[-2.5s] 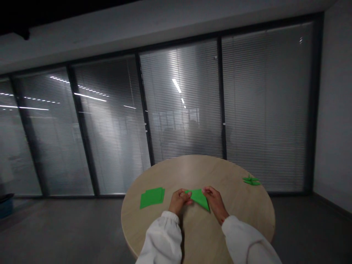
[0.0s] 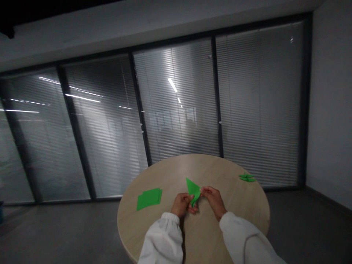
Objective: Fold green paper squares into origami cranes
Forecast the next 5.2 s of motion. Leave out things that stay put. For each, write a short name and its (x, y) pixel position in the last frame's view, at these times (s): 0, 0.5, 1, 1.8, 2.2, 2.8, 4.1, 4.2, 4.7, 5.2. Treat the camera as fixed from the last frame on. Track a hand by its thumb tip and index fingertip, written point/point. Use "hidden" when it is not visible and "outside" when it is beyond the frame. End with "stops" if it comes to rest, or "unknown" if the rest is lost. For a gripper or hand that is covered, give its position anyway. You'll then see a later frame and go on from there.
folded green origami paper: (194, 191) (195, 190) (196, 188) (197, 188) (197, 194) (195, 201) (193, 193) (194, 191) (193, 192) (190, 196)
left hand: (195, 195)/(195, 202) (195, 196)/(194, 203) (195, 196)/(193, 203) (194, 196)/(196, 200) (190, 189)/(191, 186) (187, 186)/(190, 190) (191, 192)/(191, 199) (191, 191)/(190, 199) (190, 190)/(190, 197) (188, 189)/(189, 196)

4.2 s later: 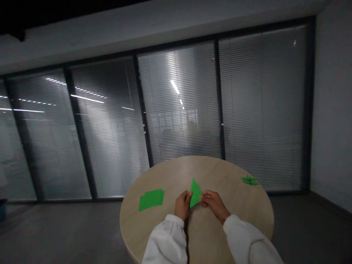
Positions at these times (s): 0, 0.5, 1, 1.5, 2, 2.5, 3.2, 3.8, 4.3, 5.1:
folded green origami paper: (196, 193) (196, 193) (193, 197) (191, 206) (192, 206) (193, 200) (197, 195) (196, 197) (202, 205) (204, 206)
left hand: (193, 192)/(192, 200) (192, 191)/(192, 198) (190, 190)/(191, 198) (190, 189)/(191, 197) (187, 187)/(190, 191) (190, 193)/(190, 197) (196, 196)/(196, 199) (198, 196)/(196, 201) (201, 199)/(200, 207) (201, 200)/(200, 206)
right hand: (200, 196)/(200, 198) (199, 195)/(200, 198) (197, 200)/(197, 204) (195, 206)/(196, 209) (196, 204)/(197, 206) (200, 203)/(194, 197) (199, 194)/(200, 198) (199, 196)/(201, 200) (198, 196)/(198, 195) (199, 194)/(199, 199)

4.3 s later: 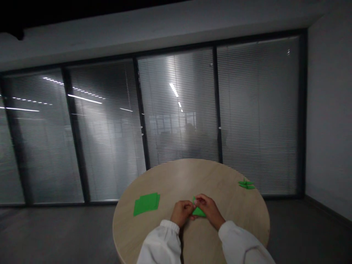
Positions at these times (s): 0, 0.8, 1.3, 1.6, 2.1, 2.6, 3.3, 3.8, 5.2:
folded green origami paper: (198, 210) (200, 211) (201, 204) (202, 204) (189, 194) (194, 201) stops
left hand: (198, 204)/(196, 211) (197, 204)/(196, 211) (199, 206)/(196, 205) (199, 205)/(195, 206) (187, 195)/(184, 190) (192, 199)/(193, 197) (193, 199)/(194, 196) (193, 199)/(194, 196) (196, 201)/(196, 207)
right hand: (195, 201)/(194, 199) (196, 199)/(196, 203) (201, 194)/(199, 196) (200, 194)/(199, 195) (201, 194)/(201, 196) (198, 196)/(198, 191) (199, 195)/(198, 196) (199, 196)/(198, 196) unknown

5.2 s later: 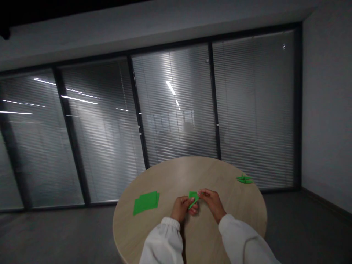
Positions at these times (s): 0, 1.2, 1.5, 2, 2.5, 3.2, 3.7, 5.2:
folded green origami paper: (194, 199) (199, 210) (199, 212) (198, 213) (199, 212) (193, 204) (192, 203) (198, 201)
left hand: (195, 198)/(196, 204) (198, 207)/(198, 213) (200, 209)/(198, 215) (200, 206)/(196, 215) (202, 207)/(200, 213) (192, 196)/(193, 202) (190, 195)/(191, 201) (197, 200)/(197, 193)

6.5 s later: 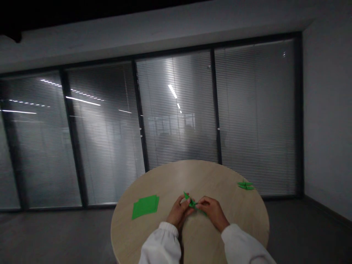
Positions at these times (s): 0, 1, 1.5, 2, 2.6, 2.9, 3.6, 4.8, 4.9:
folded green origami paper: (191, 202) (202, 209) (198, 208) (196, 207) (196, 213) (195, 213) (185, 206) (195, 211) (196, 214)
left hand: (191, 199)/(190, 196) (198, 215)/(199, 202) (195, 206)/(194, 197) (193, 200)/(189, 191) (193, 200)/(190, 191) (190, 198)/(191, 196) (176, 192)/(177, 190) (194, 203)/(193, 207) (195, 204)/(195, 211)
right hand: (196, 204)/(198, 207) (205, 199)/(205, 194) (205, 193)/(203, 189) (200, 200)/(199, 199) (196, 206)/(196, 209) (196, 206)/(196, 209) (199, 205)/(198, 208) (201, 199)/(200, 200) (200, 200)/(199, 201)

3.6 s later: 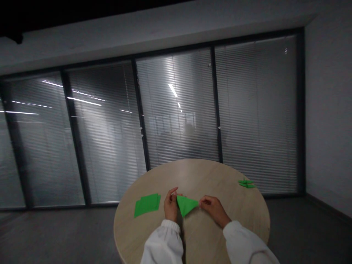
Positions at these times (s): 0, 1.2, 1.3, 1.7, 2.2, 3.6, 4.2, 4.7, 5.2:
folded green origami paper: (186, 205) (196, 209) (197, 212) (198, 215) (198, 217) (199, 221) (203, 219) (203, 215) (197, 206)
left hand: (177, 191)/(178, 189) (195, 201)/(194, 205) (196, 202)/(196, 209) (199, 205)/(199, 211) (200, 206)/(199, 211) (202, 206)/(200, 212) (203, 208)/(201, 214) (203, 208)/(200, 215) (196, 200)/(194, 208)
right hand: (200, 203)/(199, 207) (202, 198)/(201, 198) (201, 198)/(200, 199) (200, 198)/(200, 200) (199, 199)/(200, 202) (201, 198)/(200, 203) (199, 201)/(205, 207) (200, 201)/(205, 206) (199, 199)/(200, 202)

